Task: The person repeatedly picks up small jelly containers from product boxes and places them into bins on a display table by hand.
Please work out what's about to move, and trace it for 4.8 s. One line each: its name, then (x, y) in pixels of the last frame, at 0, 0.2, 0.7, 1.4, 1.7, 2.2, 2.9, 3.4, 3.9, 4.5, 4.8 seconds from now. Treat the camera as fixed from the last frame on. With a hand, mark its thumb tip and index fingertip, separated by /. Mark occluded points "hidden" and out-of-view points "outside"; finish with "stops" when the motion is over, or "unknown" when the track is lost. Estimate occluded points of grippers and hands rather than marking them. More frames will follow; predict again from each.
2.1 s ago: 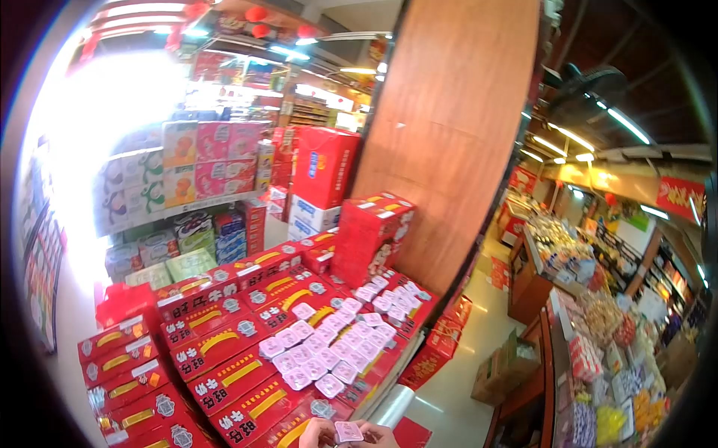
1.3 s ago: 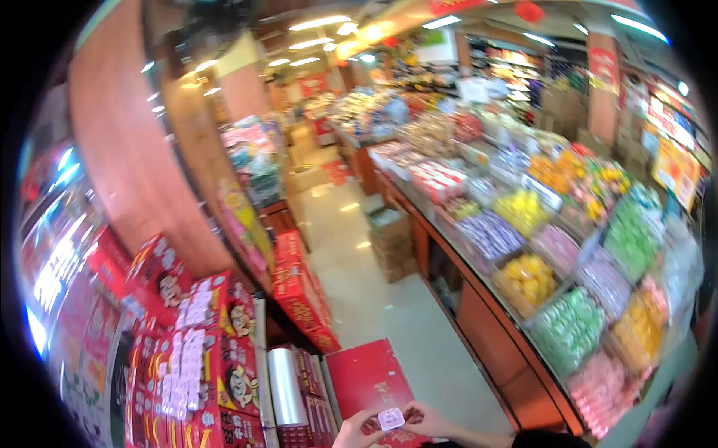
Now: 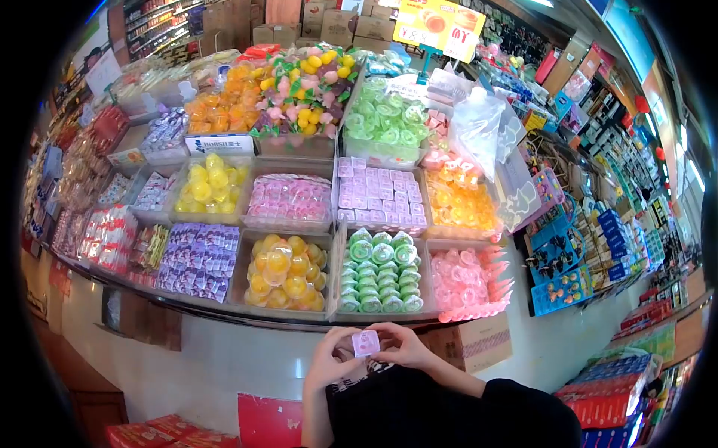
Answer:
small square pink jelly cup: (366, 343) (371, 316) (385, 211) (360, 173) stops
left hand: (364, 359)/(358, 333) (372, 330)/(367, 303) (388, 215)/(384, 197) (366, 176)/(354, 173) (370, 182)/(358, 181) (363, 356)/(357, 349) outside outside unknown
right hand: (374, 358)/(369, 329) (378, 331)/(372, 301) (394, 218)/(396, 198) (367, 176)/(369, 162) (369, 178)/(375, 160) (336, 351)/(325, 345) outside outside unknown

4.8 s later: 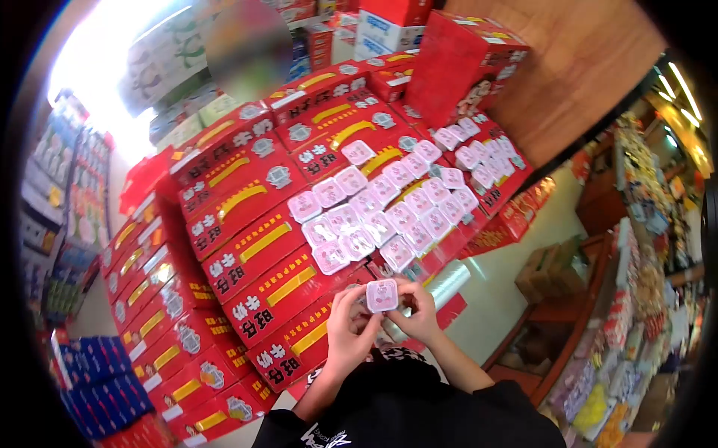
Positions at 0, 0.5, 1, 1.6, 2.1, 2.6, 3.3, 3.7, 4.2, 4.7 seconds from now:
small square pink jelly cup: (383, 296) (420, 379) outside outside outside outside outside outside outside outside
left hand: (379, 315)/(366, 287) (405, 391)/(416, 367) outside/(499, 439) outside outside outside outside outside outside outside
right hand: (387, 310)/(394, 294) (414, 392)/(440, 368) outside/(498, 440) outside outside outside outside outside outside outside

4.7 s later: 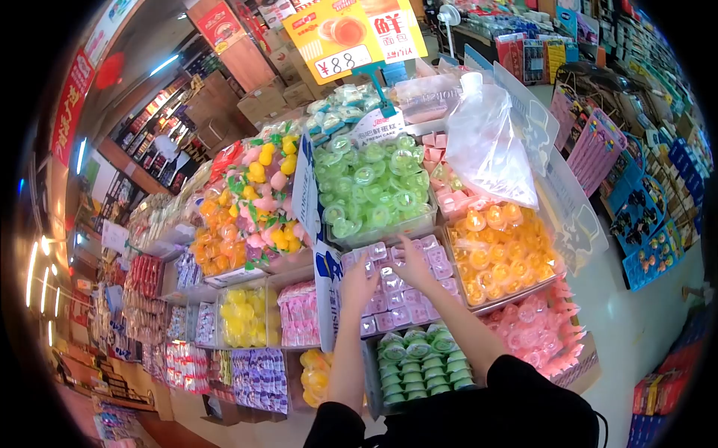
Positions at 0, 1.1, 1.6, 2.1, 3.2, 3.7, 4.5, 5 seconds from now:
left hand: (377, 271)/(367, 256) outside unknown
right hand: (390, 265)/(399, 238) outside outside unknown

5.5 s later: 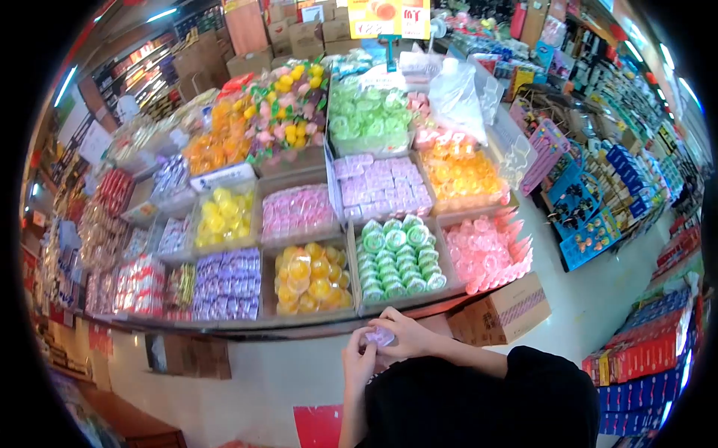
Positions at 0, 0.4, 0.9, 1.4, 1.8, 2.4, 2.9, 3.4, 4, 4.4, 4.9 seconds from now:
small square pink jelly cup: (379, 336) (364, 277) (395, 234) (388, 185) (376, 169) (368, 166) stops
left hand: (372, 342)/(371, 330) (359, 282)/(355, 274) (388, 239)/(383, 232) (382, 190)/(380, 187) (372, 176)/(369, 173) (366, 176)/(366, 174) (389, 249)/(395, 248) (331, 303)/(336, 299) outside outside unknown
right hand: (380, 348)/(372, 322) (363, 285)/(361, 259) (398, 240)/(402, 226) (394, 188)/(396, 180) (381, 171)/(383, 166) (376, 170)/(381, 164) (401, 249)/(398, 248) (349, 310)/(346, 307) (367, 411)/(365, 412) (395, 435)/(394, 435) outside

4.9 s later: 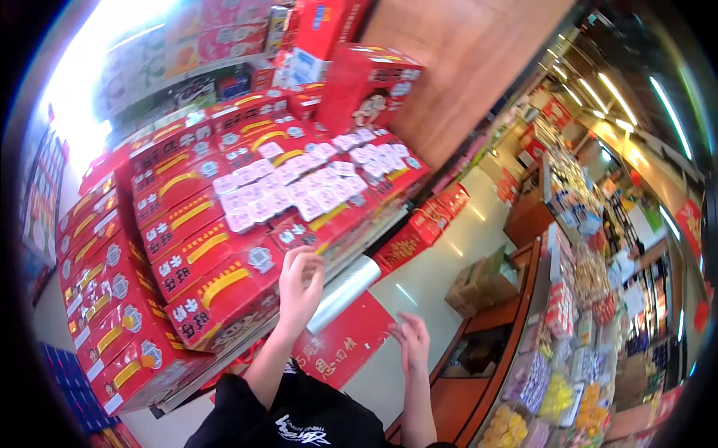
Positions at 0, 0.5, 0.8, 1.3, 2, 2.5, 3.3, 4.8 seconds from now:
small square pink jelly cup: (310, 209) (310, 209) (310, 209) (345, 281) (497, 445) outside outside outside
left hand: (319, 270)/(319, 261) (308, 240)/(308, 228) (310, 239)/(307, 229) (328, 290)/(320, 274) (484, 444)/(493, 436) outside outside outside
right hand: (404, 326)/(403, 316) (327, 230)/(325, 224) (324, 229)/(323, 224) (334, 293)/(345, 269) outside/(501, 438) outside outside outside

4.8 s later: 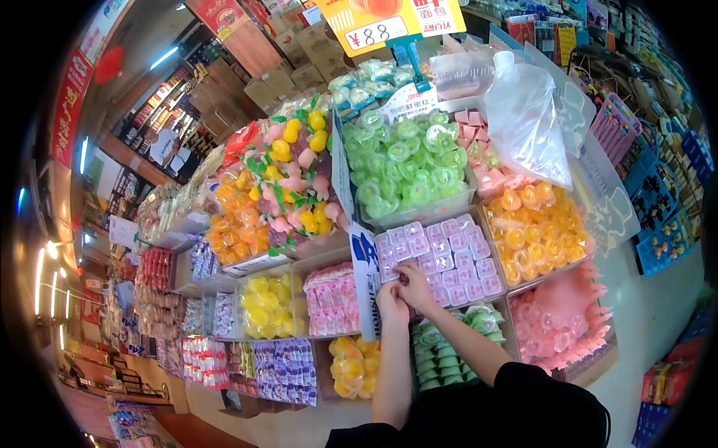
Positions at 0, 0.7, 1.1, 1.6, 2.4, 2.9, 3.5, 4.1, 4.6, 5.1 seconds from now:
small square pink jelly cup: (389, 272) (367, 314) hidden hidden hidden hidden hidden hidden hidden hidden
left hand: (394, 282)/(394, 280) (490, 379)/(493, 367) outside/(474, 436) outside unknown
right hand: (398, 283)/(395, 269) (458, 392)/(444, 371) (458, 444)/(443, 430) outside unknown

